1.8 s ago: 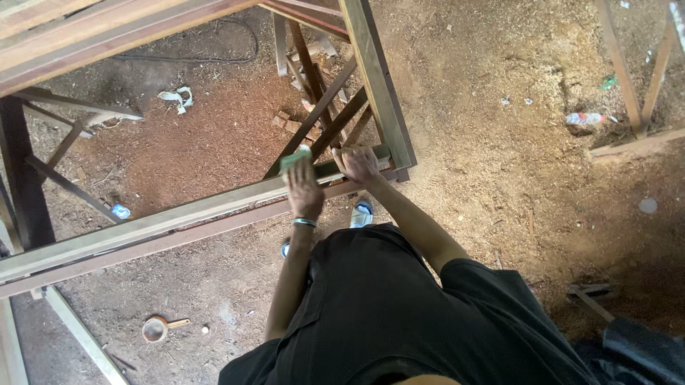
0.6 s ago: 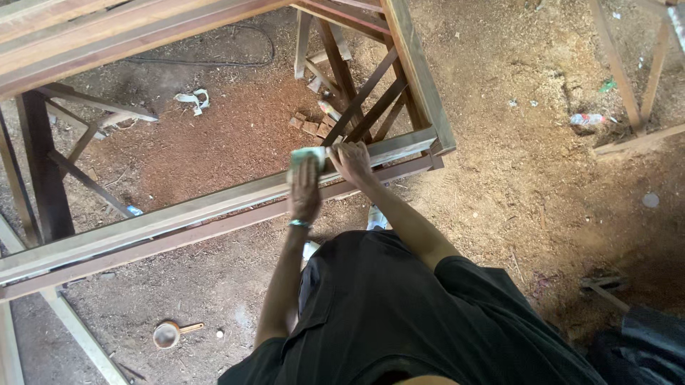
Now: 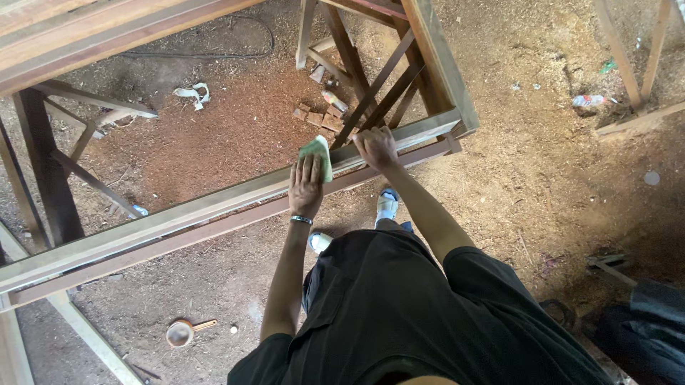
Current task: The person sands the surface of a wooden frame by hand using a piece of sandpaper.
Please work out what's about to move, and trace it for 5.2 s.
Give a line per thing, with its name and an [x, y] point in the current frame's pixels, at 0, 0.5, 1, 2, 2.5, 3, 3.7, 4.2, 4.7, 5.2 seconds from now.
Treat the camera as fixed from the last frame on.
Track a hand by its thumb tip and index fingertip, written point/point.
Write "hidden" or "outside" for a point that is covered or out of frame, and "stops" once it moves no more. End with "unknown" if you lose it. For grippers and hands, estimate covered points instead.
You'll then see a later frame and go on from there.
pale green sandpaper piece: [316, 156] [325, 144] [317, 151] [340, 160] [334, 164] [315, 162] [311, 173] [310, 163] [267, 157] [278, 154]
left hand: [318, 176]/[317, 153] [332, 167]/[334, 149] [329, 169]/[324, 150] [357, 178]/[346, 159] [354, 176]/[341, 159] [338, 174]/[321, 159] [321, 187]/[314, 167] [317, 184]/[317, 160] [283, 176]/[274, 158] [295, 169]/[284, 149]
right hand: [357, 136]/[361, 144] [371, 129]/[376, 139] [352, 141]/[359, 141] [362, 159]/[362, 148] [361, 162]/[362, 151] [362, 160]/[363, 151] [368, 157]/[370, 152] [346, 141]/[350, 140] [340, 133]/[347, 136] [355, 122]/[366, 133]

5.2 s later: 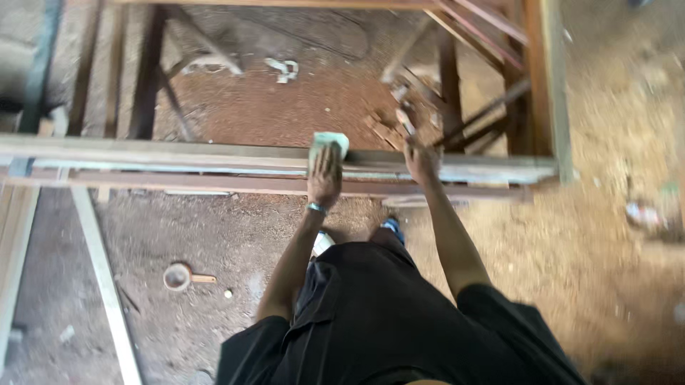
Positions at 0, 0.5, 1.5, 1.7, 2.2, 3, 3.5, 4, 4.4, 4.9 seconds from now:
pale green sandpaper piece: [329, 147] [337, 157] [300, 159] [309, 159] [283, 151] [280, 159] [290, 157] [289, 151] [291, 149] [247, 148]
left hand: [338, 165]/[336, 144] [348, 177]/[344, 157] [318, 171]/[310, 153] [317, 180]/[313, 161] [298, 163]/[294, 152] [289, 179]/[287, 163] [305, 180]/[299, 159] [306, 172]/[299, 153] [307, 156]/[300, 145] [259, 158]/[254, 147]
right hand: [405, 144]/[410, 157] [391, 152]/[401, 156] [367, 163]/[373, 166] [369, 158]/[381, 168] [322, 147]/[325, 146] [312, 160]/[318, 156] [312, 162]/[317, 161] [314, 161]/[317, 157] [313, 160]/[318, 151] [316, 152]/[325, 158]

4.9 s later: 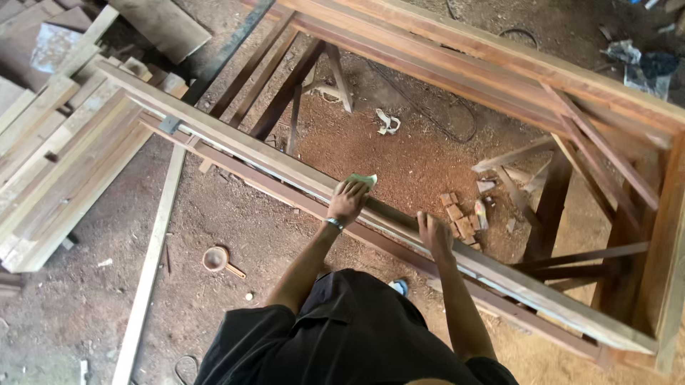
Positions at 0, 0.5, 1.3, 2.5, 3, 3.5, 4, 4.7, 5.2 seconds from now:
pale green sandpaper piece: [362, 182] [360, 174] [368, 175] [358, 174] [346, 167] [334, 163] [321, 160] [300, 143] [295, 141]
left hand: [368, 195]/[368, 183] [362, 189]/[368, 178] [375, 194]/[377, 175] [362, 197]/[364, 178] [351, 188]/[353, 170] [337, 181]/[342, 164] [320, 180]/[327, 162] [308, 158]/[305, 143] [303, 157]/[302, 140]
right hand: [420, 212]/[423, 220] [402, 190]/[404, 196] [397, 195]/[401, 205] [382, 190]/[383, 188] [381, 184]/[390, 203] [387, 185]/[398, 207] [392, 188]/[397, 210] [378, 187]/[384, 207] [379, 189]/[383, 206]

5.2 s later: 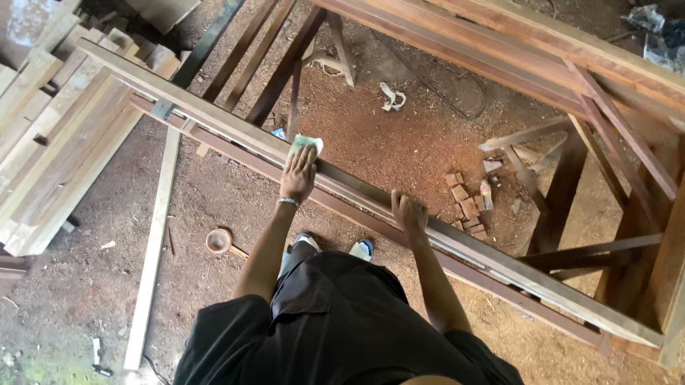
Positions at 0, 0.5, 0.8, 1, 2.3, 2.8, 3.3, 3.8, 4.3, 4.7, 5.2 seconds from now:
pale green sandpaper piece: [305, 148] [309, 161] [319, 160] [312, 151] [295, 136] [286, 131] [279, 131] [278, 130] [269, 122] [245, 109] [239, 110]
left hand: [315, 164]/[312, 146] [315, 182]/[316, 163] [325, 180]/[327, 160] [316, 171]/[319, 152] [304, 152]/[304, 136] [296, 146]/[294, 128] [290, 150]/[287, 131] [287, 149]/[288, 134] [274, 138]/[276, 128] [251, 127]/[252, 110] [248, 130]/[247, 110]
right hand: [394, 193]/[399, 209] [396, 194]/[401, 206] [358, 176]/[363, 173] [341, 174]/[350, 168] [334, 176]/[347, 168] [331, 176]/[345, 165] [331, 176]/[346, 164] [336, 176]/[348, 170] [303, 152]/[313, 150] [302, 154]/[312, 152] [294, 153]/[307, 147]

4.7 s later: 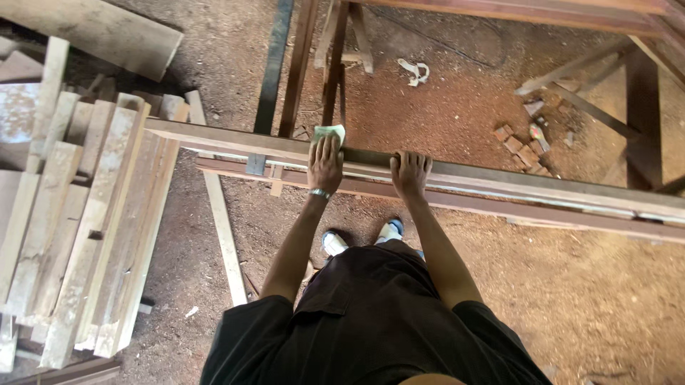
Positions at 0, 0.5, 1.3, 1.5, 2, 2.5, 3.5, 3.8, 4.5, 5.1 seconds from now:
pale green sandpaper piece: [327, 136] [322, 139] [321, 132] [345, 146] [314, 132] [271, 134] [234, 130] [192, 124] [174, 127] [169, 123]
left hand: [340, 152]/[333, 134] [337, 156]/[329, 136] [336, 145]/[332, 132] [359, 168]/[355, 146] [325, 149]/[321, 134] [280, 148]/[274, 130] [247, 147]/[240, 127] [214, 132]/[199, 120] [192, 135]/[182, 123] [187, 139]/[174, 123]
right hand: [393, 160]/[400, 155] [385, 163]/[393, 152] [388, 165]/[394, 150] [386, 167]/[392, 152] [391, 165]/[400, 157] [402, 155]/[412, 161] [407, 152]/[410, 156] [408, 154]/[411, 157] [373, 153]/[377, 154] [352, 150]/[362, 154]

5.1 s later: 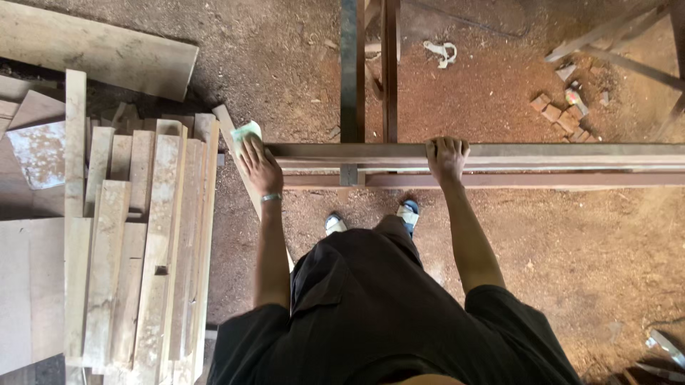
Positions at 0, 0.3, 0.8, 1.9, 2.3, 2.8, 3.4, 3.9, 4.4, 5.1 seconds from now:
pale green sandpaper piece: [246, 135] [240, 132] [242, 139] [233, 136] [238, 135] [248, 135] [260, 137] [294, 143] [339, 143] [410, 146]
left hand: [265, 148]/[250, 135] [258, 142]/[245, 129] [260, 154]/[249, 138] [252, 146]/[235, 134] [258, 143]/[243, 130] [267, 143]/[255, 130] [282, 147]/[266, 133] [317, 153]/[301, 138] [352, 156]/[345, 138] [423, 165]/[418, 143]
right hand: [429, 138]/[435, 141] [431, 138]/[437, 142] [431, 137]/[437, 142] [432, 137]/[436, 141] [431, 136]/[435, 142] [431, 136]/[434, 140] [433, 137]/[436, 142] [434, 141]/[438, 143] [417, 152]/[421, 141] [435, 146]/[430, 133]

